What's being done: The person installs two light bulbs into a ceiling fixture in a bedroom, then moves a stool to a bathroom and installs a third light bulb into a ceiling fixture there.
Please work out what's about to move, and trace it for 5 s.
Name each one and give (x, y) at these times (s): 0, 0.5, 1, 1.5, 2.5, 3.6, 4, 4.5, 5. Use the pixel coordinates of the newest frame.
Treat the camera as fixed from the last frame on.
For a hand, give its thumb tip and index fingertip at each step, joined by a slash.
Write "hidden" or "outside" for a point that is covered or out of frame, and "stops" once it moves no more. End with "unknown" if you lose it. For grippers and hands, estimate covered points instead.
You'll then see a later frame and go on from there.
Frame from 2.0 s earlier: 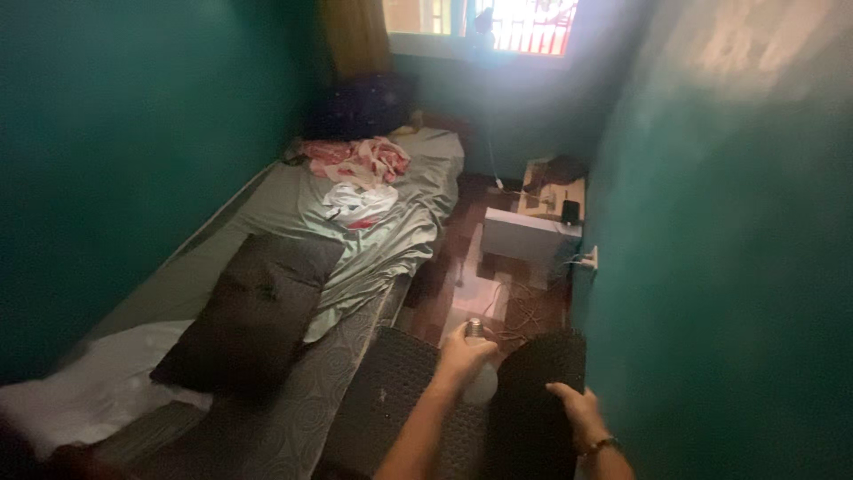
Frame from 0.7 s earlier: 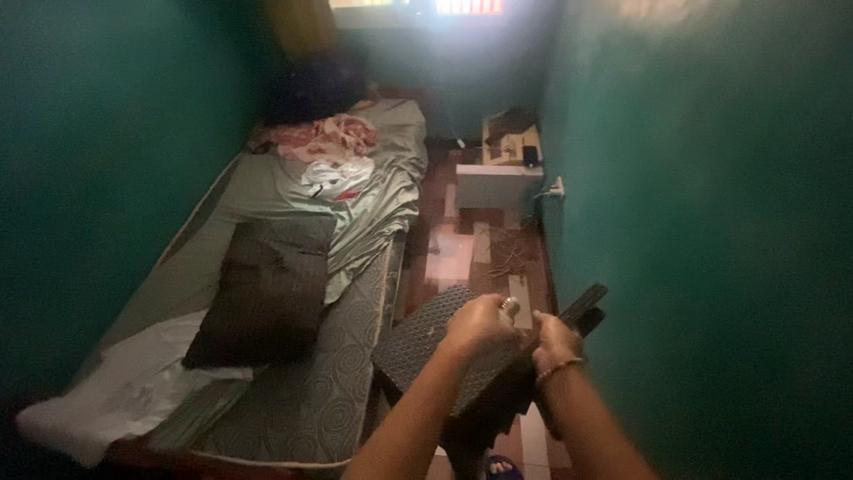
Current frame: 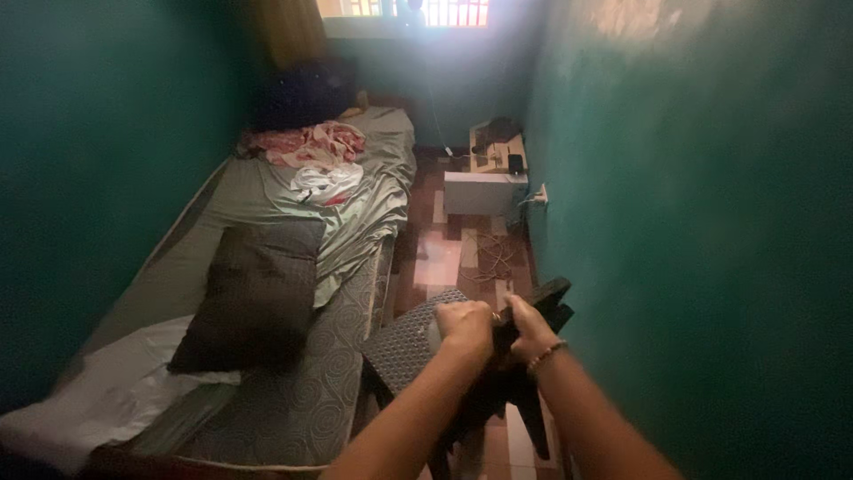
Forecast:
black plastic woven-pattern chair stack: (480, 373) (485, 378) (491, 398) (444, 472) outside outside outside outside outside
white light bulb: (460, 324) (452, 319) (454, 331) (397, 374) outside outside outside outside outside
left hand: (480, 328)/(480, 325) (466, 313)/(467, 313) (468, 334)/(467, 330) (441, 382)/(440, 379) outside outside outside outside outside
right hand: (508, 295)/(489, 311) (519, 320)/(515, 293) (526, 347)/(510, 318) (492, 441)/(485, 395) outside outside outside outside outside

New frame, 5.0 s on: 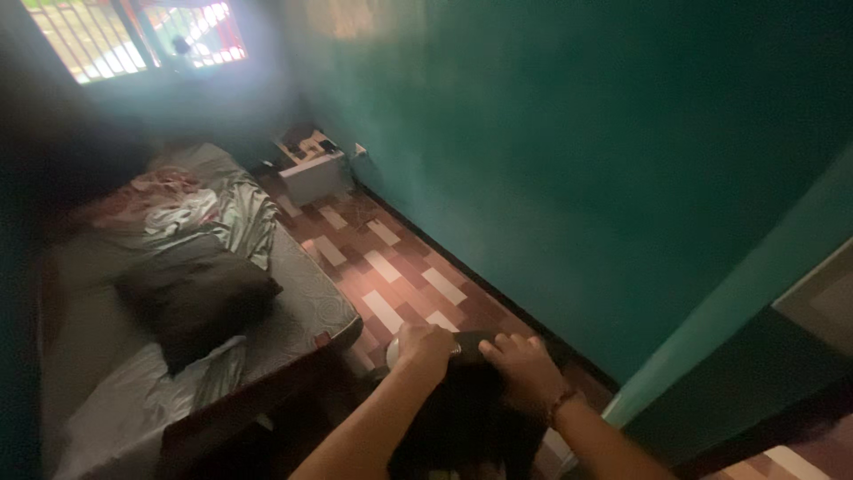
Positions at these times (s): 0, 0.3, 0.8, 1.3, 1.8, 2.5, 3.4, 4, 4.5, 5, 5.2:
black plastic woven-pattern chair stack: (469, 416) (491, 413) (522, 434) (536, 468) outside outside outside outside outside outside outside
white light bulb: (401, 351) (413, 353) (426, 393) (435, 442) outside outside outside outside outside outside outside
left hand: (436, 361)/(435, 355) (448, 365)/(446, 357) (472, 375)/(465, 377) (479, 429)/(472, 423) outside (531, 470)/(522, 466) outside outside outside (587, 470)/(561, 479) (566, 479)/outside
right hand: (502, 382)/(484, 345) (519, 379)/(498, 346) (545, 389)/(519, 359) (556, 427)/(536, 400) outside/(564, 446) (613, 468)/(582, 442) outside/(601, 467) outside/(592, 464) outside/(590, 461) outside/(592, 457) (627, 478)/(587, 452)

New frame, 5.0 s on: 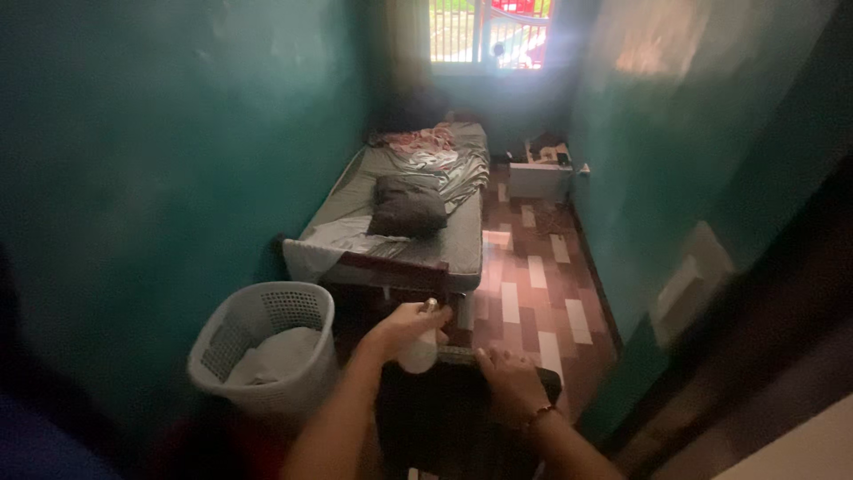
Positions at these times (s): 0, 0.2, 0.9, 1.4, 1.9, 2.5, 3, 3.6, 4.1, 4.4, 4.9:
black plastic woven-pattern chair stack: (446, 416) (447, 415) (459, 413) (461, 415) (466, 412) (463, 417) (465, 417) (467, 413) (463, 413) (461, 433) (458, 470)
white light bulb: (420, 345) (428, 345) (450, 342) (453, 350) (437, 354) (407, 365) (404, 366) (401, 373) (397, 378) (392, 382) (374, 416)
left hand: (450, 312)/(445, 325) (430, 293)/(443, 320) (454, 297)/(463, 315) (463, 310)/(466, 322) (469, 352)/(459, 340) (439, 357)/(439, 349) (438, 358)/(438, 350) (437, 371)/(435, 355) (429, 362)/(429, 357) (428, 374)/(429, 367) (414, 419)/(412, 406)
right hand: (491, 402)/(481, 351) (495, 388)/(482, 349) (500, 386)/(483, 346) (498, 381)/(483, 345) (495, 386)/(482, 347) (498, 393)/(484, 352) (497, 404)/(483, 355) (493, 382)/(482, 357) (491, 388)/(481, 356) (490, 395)/(477, 368) (496, 446)/(469, 394)

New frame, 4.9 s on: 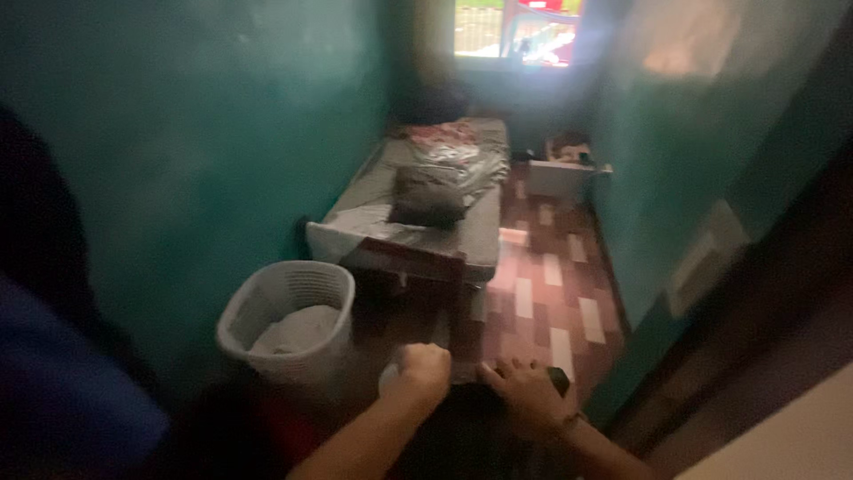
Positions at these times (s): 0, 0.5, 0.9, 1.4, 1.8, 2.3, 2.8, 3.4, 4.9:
black plastic woven-pattern chair stack: (469, 432) (483, 458) outside outside outside outside outside outside outside
white light bulb: (393, 379) (386, 400) outside outside outside outside outside outside outside
left hand: (430, 384)/(428, 372) (426, 394)/(419, 379) (425, 436)/(419, 423) outside outside outside outside outside outside
right hand: (506, 413)/(483, 364) (512, 401)/(479, 364) (512, 443)/(484, 401) outside outside outside outside outside outside

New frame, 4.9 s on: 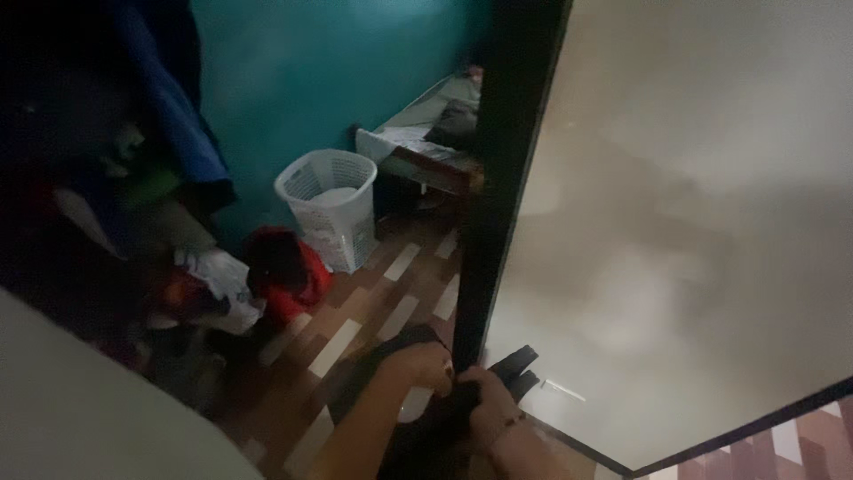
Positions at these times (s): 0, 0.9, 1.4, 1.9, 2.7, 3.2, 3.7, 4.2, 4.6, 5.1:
black plastic woven-pattern chair stack: (433, 424) (521, 415) (579, 371) (597, 355) (573, 379) (547, 397) (527, 421) (529, 455) (548, 460) outside
white light bulb: (412, 403) (483, 355) (490, 341) (490, 342) (489, 344) (489, 344) (497, 359) (497, 373) (513, 384) (572, 399)
left hand: (440, 391)/(440, 380) (529, 378)/(525, 360) (533, 356)/(528, 344) (535, 348)/(529, 341) (535, 350)/(532, 348) (534, 347)/(533, 343) (549, 362)/(547, 361) (540, 417)/(545, 398) (546, 435)/(555, 416) (602, 456)/(617, 448)
right hand: (463, 388)/(451, 373) (556, 357)/(552, 374) (713, 163)/(839, 133) outside outside (601, 326)/(660, 370) (586, 360)/(614, 434) (591, 388)/(575, 399) (596, 405)/(577, 418) (661, 446)/(649, 454)

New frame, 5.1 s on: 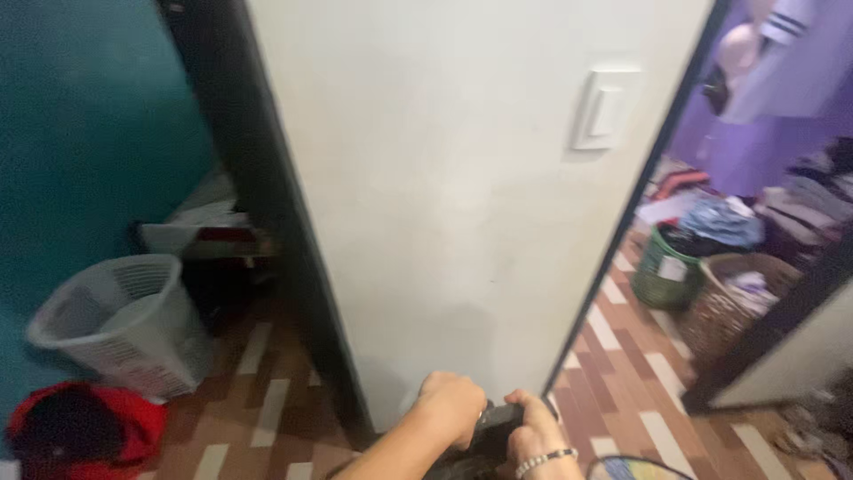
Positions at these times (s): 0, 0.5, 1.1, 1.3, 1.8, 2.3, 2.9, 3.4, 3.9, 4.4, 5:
black plastic woven-pattern chair stack: (473, 460) (585, 448) (706, 441) (700, 432) (580, 421) (526, 429) (683, 416) (827, 391) outside outside outside
white light bulb: (421, 400) (568, 350) (721, 320) (723, 318) (653, 318) (630, 331) (780, 327) outside outside outside outside
left hand: (459, 435)/(469, 420) (603, 396)/(614, 384) (762, 370)/(784, 379) (765, 372)/(776, 373) (654, 368)/(682, 380) (610, 376)/(633, 394) (754, 375)/(790, 406) outside outside outside outside
right hand: (507, 394)/(504, 406) (664, 390)/(656, 399) (846, 403)/(812, 406) outside/(825, 399) (757, 424)/(740, 431) outside/(682, 467) outside/(828, 469) outside outside outside outside

